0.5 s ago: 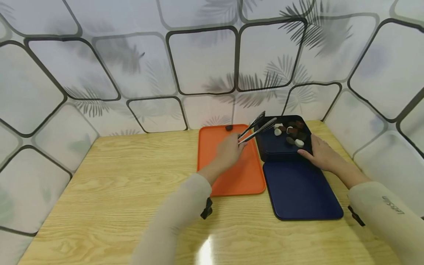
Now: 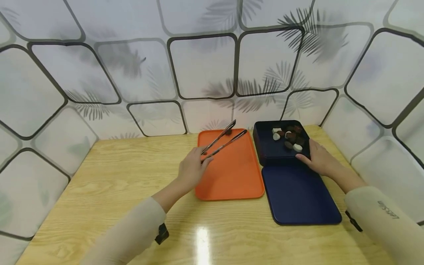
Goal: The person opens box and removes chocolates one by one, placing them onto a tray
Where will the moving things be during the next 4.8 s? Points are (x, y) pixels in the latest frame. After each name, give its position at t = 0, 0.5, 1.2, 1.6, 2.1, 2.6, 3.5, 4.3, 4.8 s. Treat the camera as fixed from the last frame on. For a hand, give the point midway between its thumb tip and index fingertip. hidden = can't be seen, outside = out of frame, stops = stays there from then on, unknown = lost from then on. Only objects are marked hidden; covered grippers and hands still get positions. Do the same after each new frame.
metal tongs: (219, 144) (175, 156) (163, 164) (163, 167) (163, 172) stops
left hand: (211, 154) (169, 166) (161, 176) (161, 178) (168, 160) (196, 150) (235, 143) (261, 148) (259, 152)

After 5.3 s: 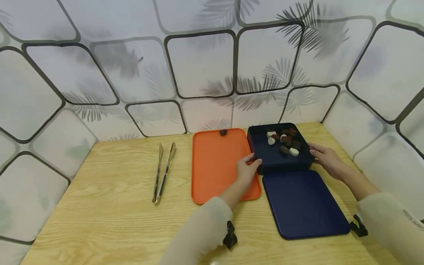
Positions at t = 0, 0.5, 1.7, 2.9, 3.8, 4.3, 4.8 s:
metal tongs: (163, 173) (163, 173) (163, 173) (163, 173) (161, 172) (162, 161) (168, 157)
navy blue box lid: (305, 204) (306, 209) (307, 212) stops
left hand: (258, 156) (256, 159) (242, 159) (166, 150) (164, 175) (163, 167) (166, 164)
right hand: (307, 145) (306, 149) (298, 156) stops

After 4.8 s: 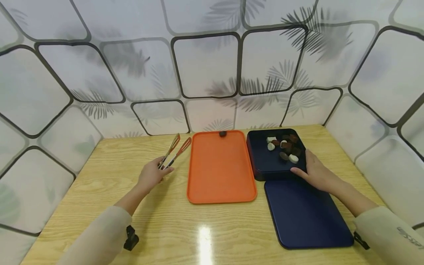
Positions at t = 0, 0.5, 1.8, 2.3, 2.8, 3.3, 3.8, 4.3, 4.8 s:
metal tongs: (172, 155) (182, 152) (233, 146) (256, 149) (267, 153) (271, 155) (269, 153) (258, 146) (239, 144)
dark oval chocolate: (284, 156) (284, 156) (284, 156) (284, 156) (284, 156) (284, 155) (284, 151) (275, 143) (259, 137)
left hand: (170, 162) (178, 160) (227, 153) (248, 156) (261, 159) (263, 163) (262, 160) (252, 152) (235, 150)

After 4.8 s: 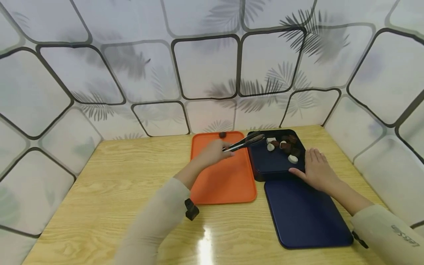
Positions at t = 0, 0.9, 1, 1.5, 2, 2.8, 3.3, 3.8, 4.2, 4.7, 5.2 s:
metal tongs: (239, 144) (205, 157) (204, 158) (206, 159) (215, 154) (233, 148) (246, 147) (257, 147) (264, 149) (264, 149) (259, 147)
dark oval chocolate: (259, 138) (222, 151) stops
left hand: (235, 151) (201, 164) (201, 165) (200, 169) (208, 163) (229, 153) (241, 152) (252, 154) stops

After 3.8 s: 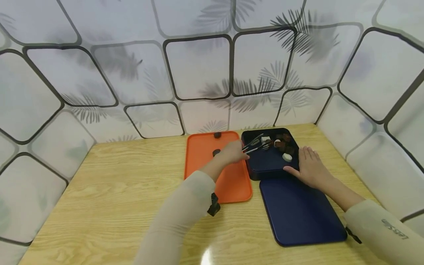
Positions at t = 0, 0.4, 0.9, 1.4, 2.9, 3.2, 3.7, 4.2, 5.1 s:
metal tongs: (252, 146) (258, 148) (258, 148) (253, 146) (205, 158) (201, 169) (202, 172) (207, 162) (233, 150)
white teardrop chocolate: (265, 146) (265, 146) (266, 145) (265, 141) (221, 147) (218, 160) (218, 165) stops
left hand: (246, 153) (251, 152) (252, 151) (249, 151) (198, 166) (193, 177) (193, 181) (197, 170) (224, 156)

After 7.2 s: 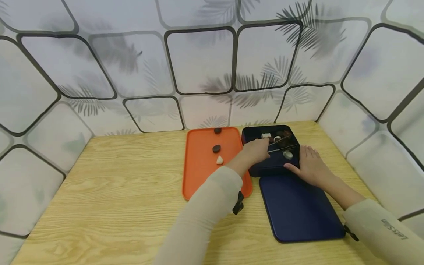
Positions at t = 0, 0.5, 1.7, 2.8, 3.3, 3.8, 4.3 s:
metal tongs: (276, 146) (274, 147) (256, 147) (205, 146) (187, 161) (189, 165) (194, 162)
dark round chocolate: (290, 146) (289, 146) (275, 143) (224, 136) (206, 150) (210, 156) (210, 156)
left hand: (269, 150) (265, 150) (243, 151) (197, 154) (180, 170) (179, 174) (184, 171)

